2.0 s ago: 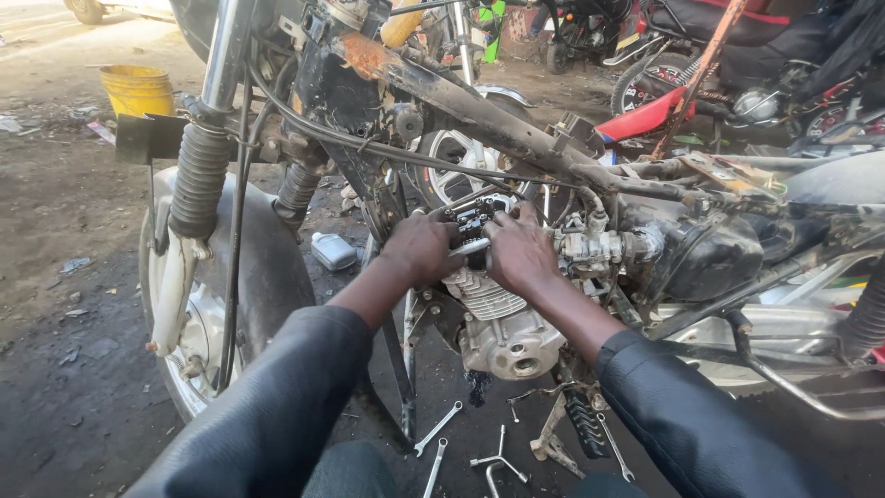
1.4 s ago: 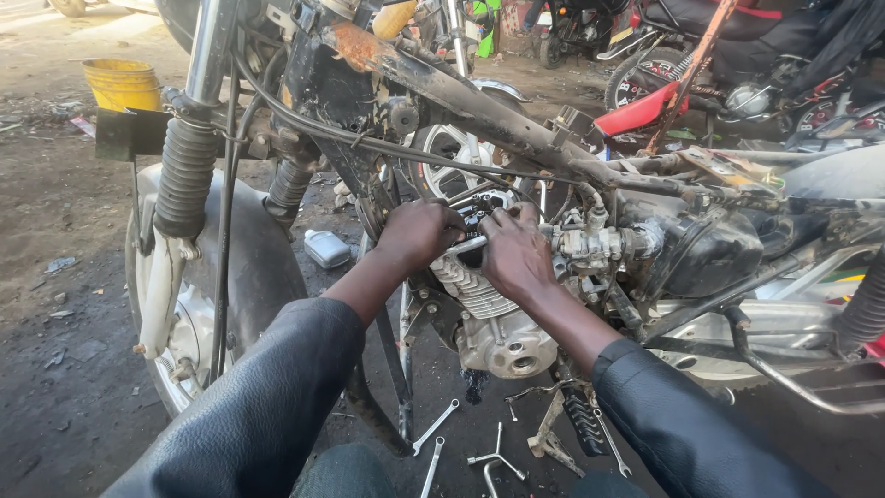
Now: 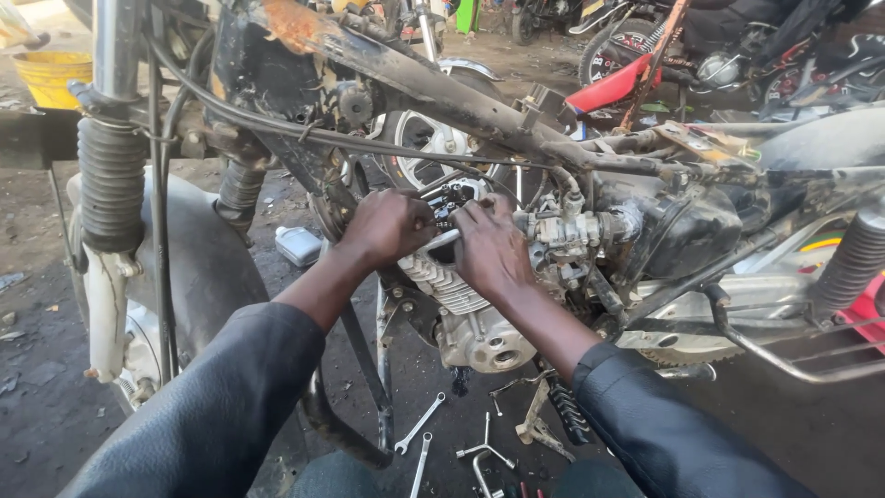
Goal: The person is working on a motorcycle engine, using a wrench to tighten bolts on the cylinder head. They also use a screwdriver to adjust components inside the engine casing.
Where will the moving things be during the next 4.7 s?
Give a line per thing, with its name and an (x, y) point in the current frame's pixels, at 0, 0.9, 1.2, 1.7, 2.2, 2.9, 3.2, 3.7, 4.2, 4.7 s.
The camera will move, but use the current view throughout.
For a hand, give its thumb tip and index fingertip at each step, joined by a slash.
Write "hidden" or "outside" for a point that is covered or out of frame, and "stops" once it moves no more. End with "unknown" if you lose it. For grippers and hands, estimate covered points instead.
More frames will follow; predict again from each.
right hand: (468, 240)/(460, 230) (437, 318)/(452, 267) (445, 312)/(451, 263) (450, 310)/(461, 261) (438, 313)/(454, 260) (445, 304)/(458, 260) (442, 306)/(455, 260) (443, 309)/(457, 257) (439, 303)/(458, 254) (437, 309)/(450, 266)

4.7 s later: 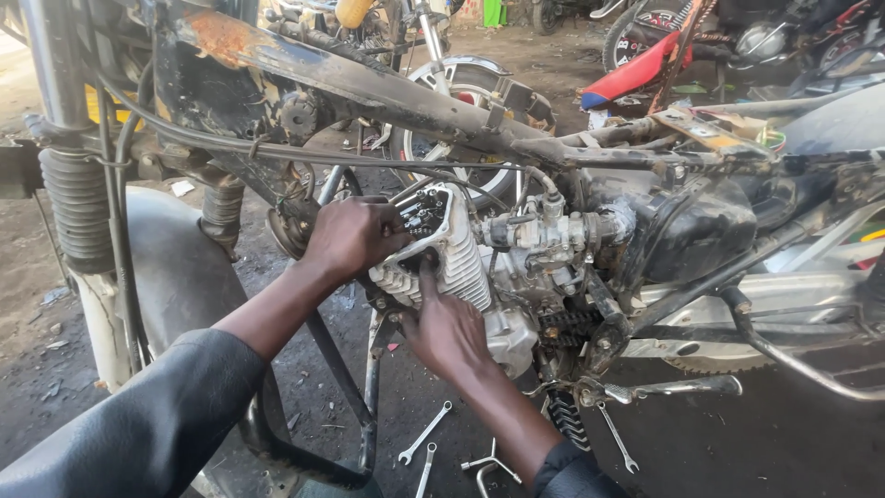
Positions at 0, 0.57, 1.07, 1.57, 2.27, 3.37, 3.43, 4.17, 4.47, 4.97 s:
cam sprocket with timing chain: (422, 235) (413, 233) (413, 235) (409, 238) (414, 236) (417, 239) (417, 238) (414, 254) (420, 262) (429, 266)
left hand: (401, 242)/(396, 241) (401, 240)/(394, 236) (395, 243)/(396, 233) (392, 238)/(398, 232) (400, 238)/(397, 233) (279, 443)/(326, 440) (280, 441)/(324, 438) (280, 438)/(315, 463) (284, 453)/(322, 465) (293, 460)/(327, 470)
right hand: (408, 320)/(424, 273) (441, 272)/(431, 236) (447, 266)/(441, 234) (430, 266)/(435, 237) (431, 250)/(437, 233) (429, 248)/(439, 228) (429, 248)/(440, 230) (430, 255)/(435, 234) (433, 258)/(447, 250) (441, 256)/(447, 242)

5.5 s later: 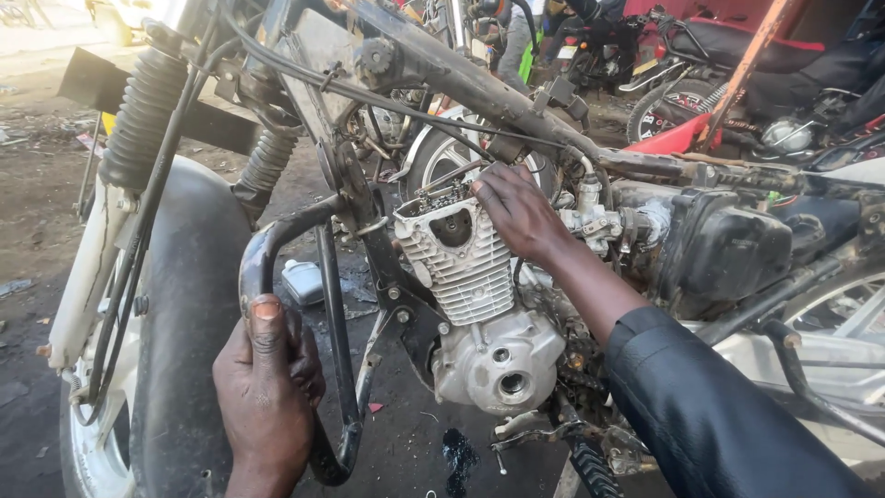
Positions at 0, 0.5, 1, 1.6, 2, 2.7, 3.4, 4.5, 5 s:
cam sprocket with timing chain: (448, 217) (447, 218) (447, 219) (455, 228) (449, 229) (454, 237) (455, 239) (448, 225) (451, 224)
left hand: (263, 302)/(295, 350) (266, 304)/(285, 359) (265, 308)/(287, 354) (273, 315)/(296, 350) (278, 318)/(296, 359) (281, 323)/(299, 377) (277, 322)/(304, 342) (262, 302)/(289, 348) (265, 250)/(168, 207)
right hand: (480, 185)/(479, 172) (481, 185)/(481, 171) (474, 187)/(475, 178) (481, 208)/(470, 199) (458, 228)/(469, 193) (476, 224)/(471, 198) (471, 230)/(474, 197) (467, 184)/(467, 202) (472, 188)/(481, 210)

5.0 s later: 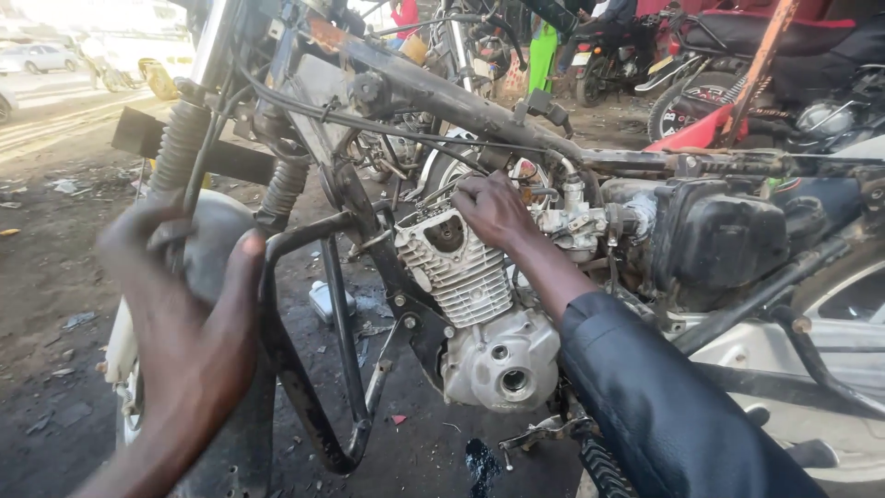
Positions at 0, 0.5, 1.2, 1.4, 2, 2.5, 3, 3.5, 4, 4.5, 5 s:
left hand: (250, 242)/(176, 212) (423, 224)/(421, 218) (423, 226)/(424, 219) (421, 227)/(423, 222) (423, 228)/(422, 221) (424, 225)/(423, 213) (429, 225)/(421, 227) (433, 221)/(426, 215) (423, 217)/(428, 219) stops
right hand: (459, 194)/(470, 213) (452, 206)/(465, 219) (455, 228)/(454, 211) (456, 226)/(455, 214) (462, 226)/(454, 215) (458, 223)/(454, 211) (460, 222)/(450, 195) (449, 229)/(457, 208) (456, 223)/(456, 216) (471, 218)/(464, 229) (465, 225)/(458, 216)

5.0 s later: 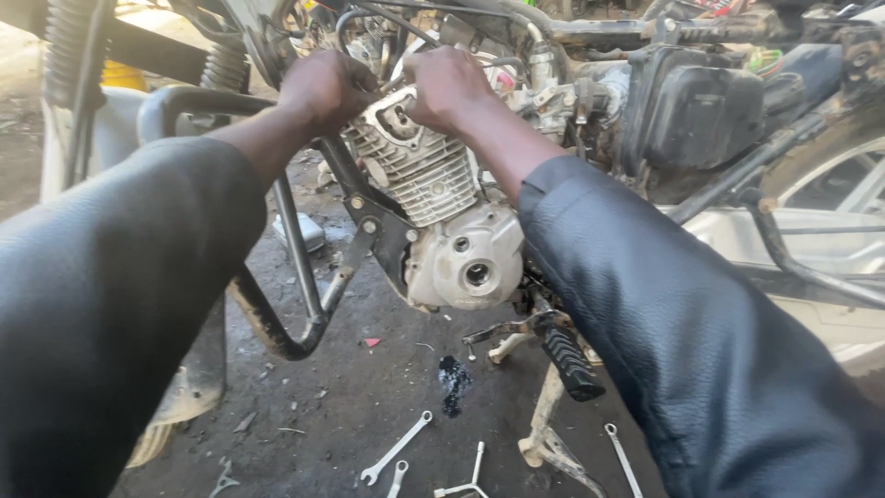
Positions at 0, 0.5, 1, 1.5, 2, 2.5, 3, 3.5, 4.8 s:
left hand: (366, 99)/(381, 96) (372, 93)/(378, 96) (403, 97)/(380, 106) (376, 122)/(374, 102) (386, 116)/(377, 107) (390, 117)/(375, 99) (400, 110)/(381, 102) (395, 114)/(390, 102) (371, 113)/(384, 101)
right hand: (415, 99)/(408, 91) (441, 93)/(400, 65) (441, 87)/(402, 83) (450, 89)/(401, 61) (409, 93)/(398, 79) (434, 86)/(410, 95) (421, 74)/(407, 75) (419, 88)/(407, 89) (411, 98)/(401, 101)

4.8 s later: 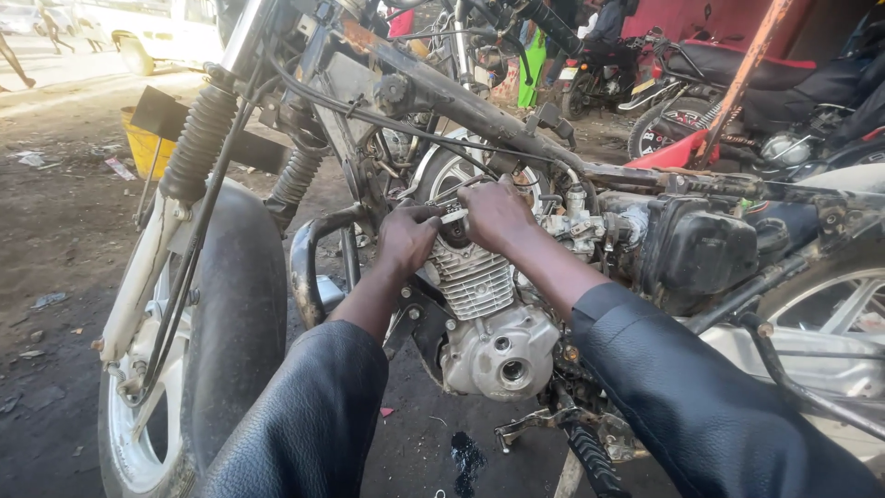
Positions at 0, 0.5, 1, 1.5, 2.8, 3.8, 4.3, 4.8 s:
right hand: (469, 215)/(458, 214) (482, 211)/(475, 212) (481, 209)/(474, 214) (481, 208)/(474, 214) (481, 211)/(476, 216) (479, 214)/(469, 214) (480, 215)/(467, 201) (475, 212)/(471, 211)

